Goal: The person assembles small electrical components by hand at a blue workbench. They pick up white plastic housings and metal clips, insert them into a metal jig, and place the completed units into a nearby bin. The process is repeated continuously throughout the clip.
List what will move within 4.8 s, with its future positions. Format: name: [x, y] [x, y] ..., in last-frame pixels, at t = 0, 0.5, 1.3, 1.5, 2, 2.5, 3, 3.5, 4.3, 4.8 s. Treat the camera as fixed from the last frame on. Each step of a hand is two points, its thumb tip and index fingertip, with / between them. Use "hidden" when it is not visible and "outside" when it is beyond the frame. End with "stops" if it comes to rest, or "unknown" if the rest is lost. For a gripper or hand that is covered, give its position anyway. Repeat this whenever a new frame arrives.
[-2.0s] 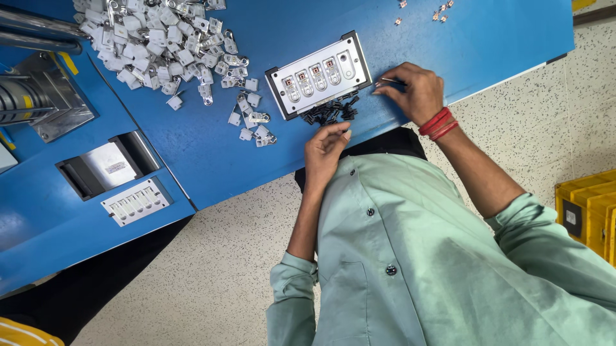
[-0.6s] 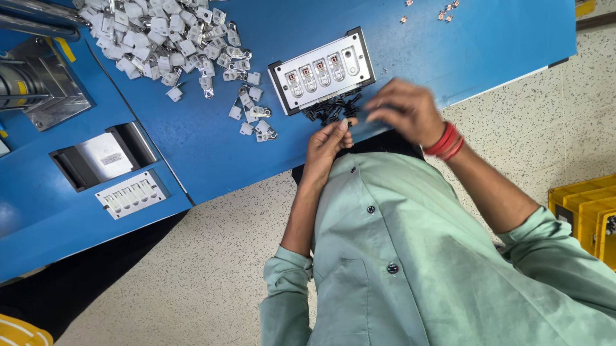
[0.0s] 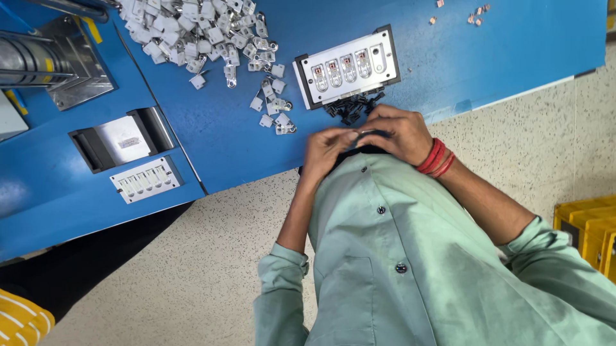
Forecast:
black tweezers: [373, 134] [377, 128] [394, 137] [392, 136] [389, 134] [387, 135] [383, 137] [394, 117] [404, 96] [425, 97]
five-slot metal jig plate: [347, 68] [347, 68] [347, 68] [347, 68] [347, 68] [347, 68] [347, 68] [347, 68] [324, 86] [100, 153]
white housing with metal tab: hidden [295, 116] [345, 122] [347, 124] [347, 126] [348, 127] [353, 128] [370, 123] hidden hidden
left hand: [352, 134]/[355, 132] [302, 116]/[295, 108] [361, 122]/[358, 108] [360, 126]/[359, 109] [359, 126]/[360, 109] [360, 129]/[363, 111] [358, 130]/[363, 113] [382, 146]/[372, 99] [327, 95]/[338, 88] [107, 157]/[107, 151]
right hand: [361, 144]/[360, 130] [362, 138]/[361, 123] [388, 143]/[388, 136] [386, 143]/[385, 137] [384, 142]/[382, 134] [381, 144]/[379, 136] [375, 144]/[373, 135] [380, 131]/[383, 110] [385, 104]/[395, 81] [416, 102]/[421, 93]

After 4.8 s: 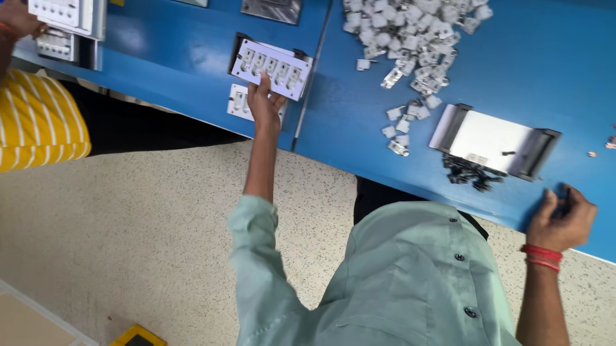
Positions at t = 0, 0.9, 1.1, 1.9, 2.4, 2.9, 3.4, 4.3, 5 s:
black tweezers: [562, 204] [603, 205] [604, 206] [592, 199] [589, 205] [563, 236] [521, 207] [545, 211] [555, 224]
five-slot metal jig plate: [271, 69] [294, 79] [294, 79] [294, 79] [294, 79] [294, 79] [294, 79] hidden hidden
five-slot metal jig plate: [246, 103] [338, 163] [465, 177] [502, 144] stops
white housing with metal tab: hidden hidden hidden hidden hidden hidden hidden [599, 210] [574, 163]
left hand: [266, 75]/[262, 69] [366, 191]/[356, 143] [498, 222]/[500, 162] [519, 221]/[526, 181] [518, 199]/[533, 192] [500, 186]/[508, 191] [473, 188]/[465, 171] [507, 201]/[522, 187] [487, 164]/[494, 145]
right hand: [549, 202]/[561, 198] [599, 199]/[608, 198] [598, 197]/[607, 196] [568, 199]/[588, 186] [574, 197]/[583, 196] [543, 225]/[552, 221] [503, 209]/[510, 194] [524, 209]/[534, 201] [539, 226]/[548, 223]

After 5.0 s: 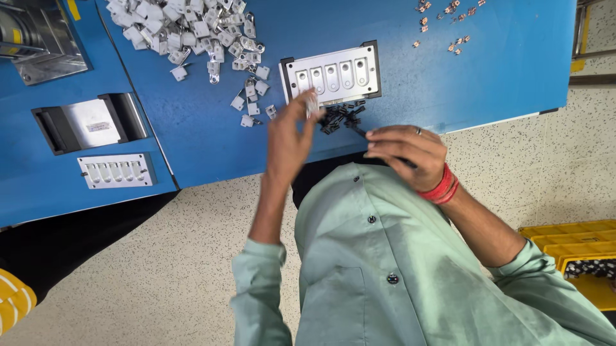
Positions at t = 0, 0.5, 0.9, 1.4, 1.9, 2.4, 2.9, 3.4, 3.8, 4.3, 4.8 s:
black tweezers: [379, 144] [397, 136] [413, 114] [425, 67] [416, 96] [370, 132] [364, 141] [364, 128] [375, 147] [378, 132] [437, 109]
white housing with metal tab: [312, 104] [315, 77] [307, 80] [308, 86] stops
white housing with metal tab: [271, 112] [271, 112] [271, 112] [271, 112] [271, 112] [271, 112] [268, 121] [340, 136] [339, 135] [327, 109] [326, 81]
left hand: [318, 114]/[313, 92] [319, 91]/[305, 60] [310, 84]/[301, 64] [311, 134]/[311, 122] [319, 138]/[315, 122] [337, 132]/[342, 126] [288, 128]/[264, 112] [345, 143]/[346, 122] [347, 138]/[349, 119] [333, 122]/[327, 103] [328, 120]/[326, 111]
right hand: [371, 152]/[372, 147] [387, 140]/[392, 130] [395, 121]/[395, 112] [405, 70]/[413, 58] [395, 96]/[402, 85] [354, 138]/[354, 127] [351, 149]/[350, 136] [348, 138]/[355, 127] [378, 156]/[375, 151] [378, 140]/[375, 138] [432, 100]/[429, 95]

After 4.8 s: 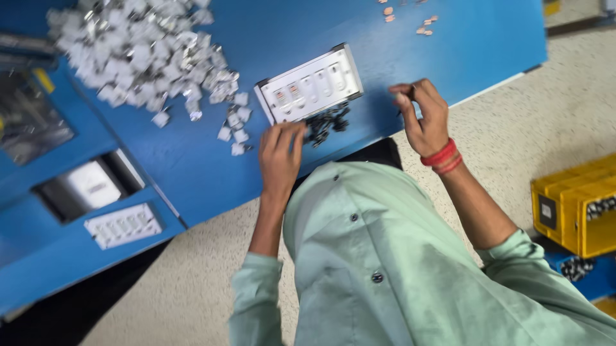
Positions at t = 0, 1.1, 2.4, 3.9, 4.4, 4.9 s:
black tweezers: [404, 104] [339, 145] [332, 149] [367, 158] [349, 152] [392, 112]
white housing with metal tab: [239, 149] [239, 149] [225, 156] [320, 143] [325, 140] [304, 84]
left hand: [303, 131]/[299, 124] [314, 148]/[316, 140] [250, 147]/[218, 141] [331, 144]/[331, 124] [325, 145]/[331, 124] [315, 99]/[294, 75]
right hand: [398, 95]/[394, 91] [322, 156]/[319, 142] [320, 164]/[323, 150] [363, 166]/[360, 162] [353, 160]/[346, 156] [393, 119]/[397, 111]

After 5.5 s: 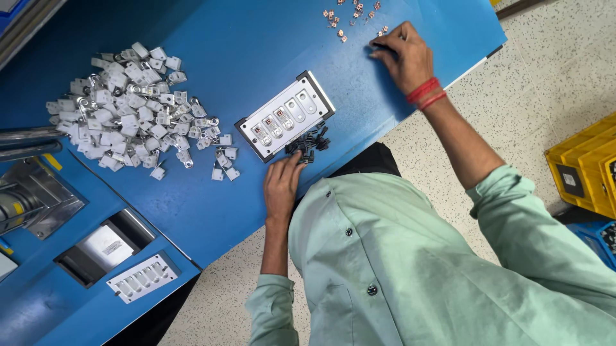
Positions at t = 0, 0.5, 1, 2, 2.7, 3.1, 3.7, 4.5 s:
black tweezers: [384, 48] [378, 49] [372, 75] [354, 72] [322, 148] [321, 155] [317, 152] [326, 164]
white housing with metal tab: [232, 173] [232, 173] [232, 173] [232, 173] [232, 173] [216, 165] [283, 173] [292, 163]
left hand: [303, 166]/[299, 153] [296, 166]/[290, 158] [299, 161]/[295, 154] [302, 161]/[299, 153] [304, 159]/[297, 146] [240, 167]/[228, 161] [295, 165]/[283, 161] [305, 160]/[299, 144]
right hand: [371, 55]/[374, 42] [369, 50]/[363, 57] [379, 48]/[370, 54] [338, 83]/[345, 72] [309, 163]/[306, 150] [312, 170]/[312, 155] [304, 171]/[307, 157] [333, 171]/[327, 170]

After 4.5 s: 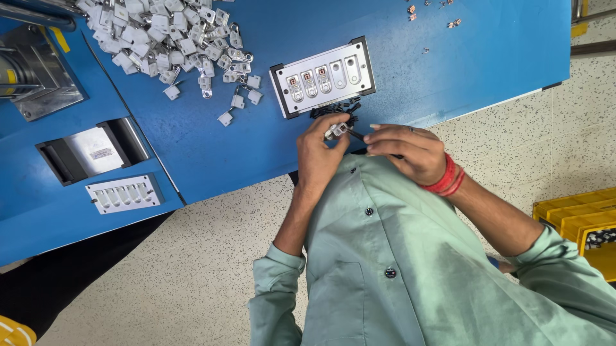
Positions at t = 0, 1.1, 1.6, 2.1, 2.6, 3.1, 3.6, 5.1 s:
black tweezers: [372, 142] [394, 112] [448, 64] [413, 93] [368, 134] [371, 133] [375, 129] [388, 128]
white housing with metal tab: [336, 131] [341, 83] [344, 74] stops
white housing with metal tab: [254, 97] [254, 97] [254, 97] [254, 97] [254, 97] [290, 111] [330, 127] [339, 128]
left hand: [344, 134]/[344, 116] [342, 94]/[337, 72] [316, 134]/[325, 120] [328, 137]/[325, 126] [341, 139]/[342, 127] [270, 107]/[271, 90] [334, 134]/[331, 116] [346, 140]/[346, 105]
right hand: [375, 152]/[372, 148] [398, 125]/[407, 124] [428, 61]/[433, 53] [391, 97]/[398, 92] [352, 140]/[348, 130] [352, 144]/[351, 137] [357, 140]/[359, 130] [371, 133]/[366, 118]

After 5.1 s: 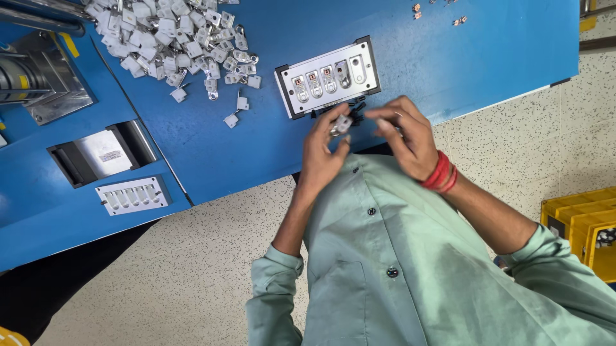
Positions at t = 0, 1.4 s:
black tweezers: [390, 125] [384, 66]
white housing with metal tab: [341, 125] [361, 69]
left hand: [348, 137]/[347, 102] [319, 120]/[320, 109]
right hand: [373, 131]/[367, 115] [360, 80]/[367, 50]

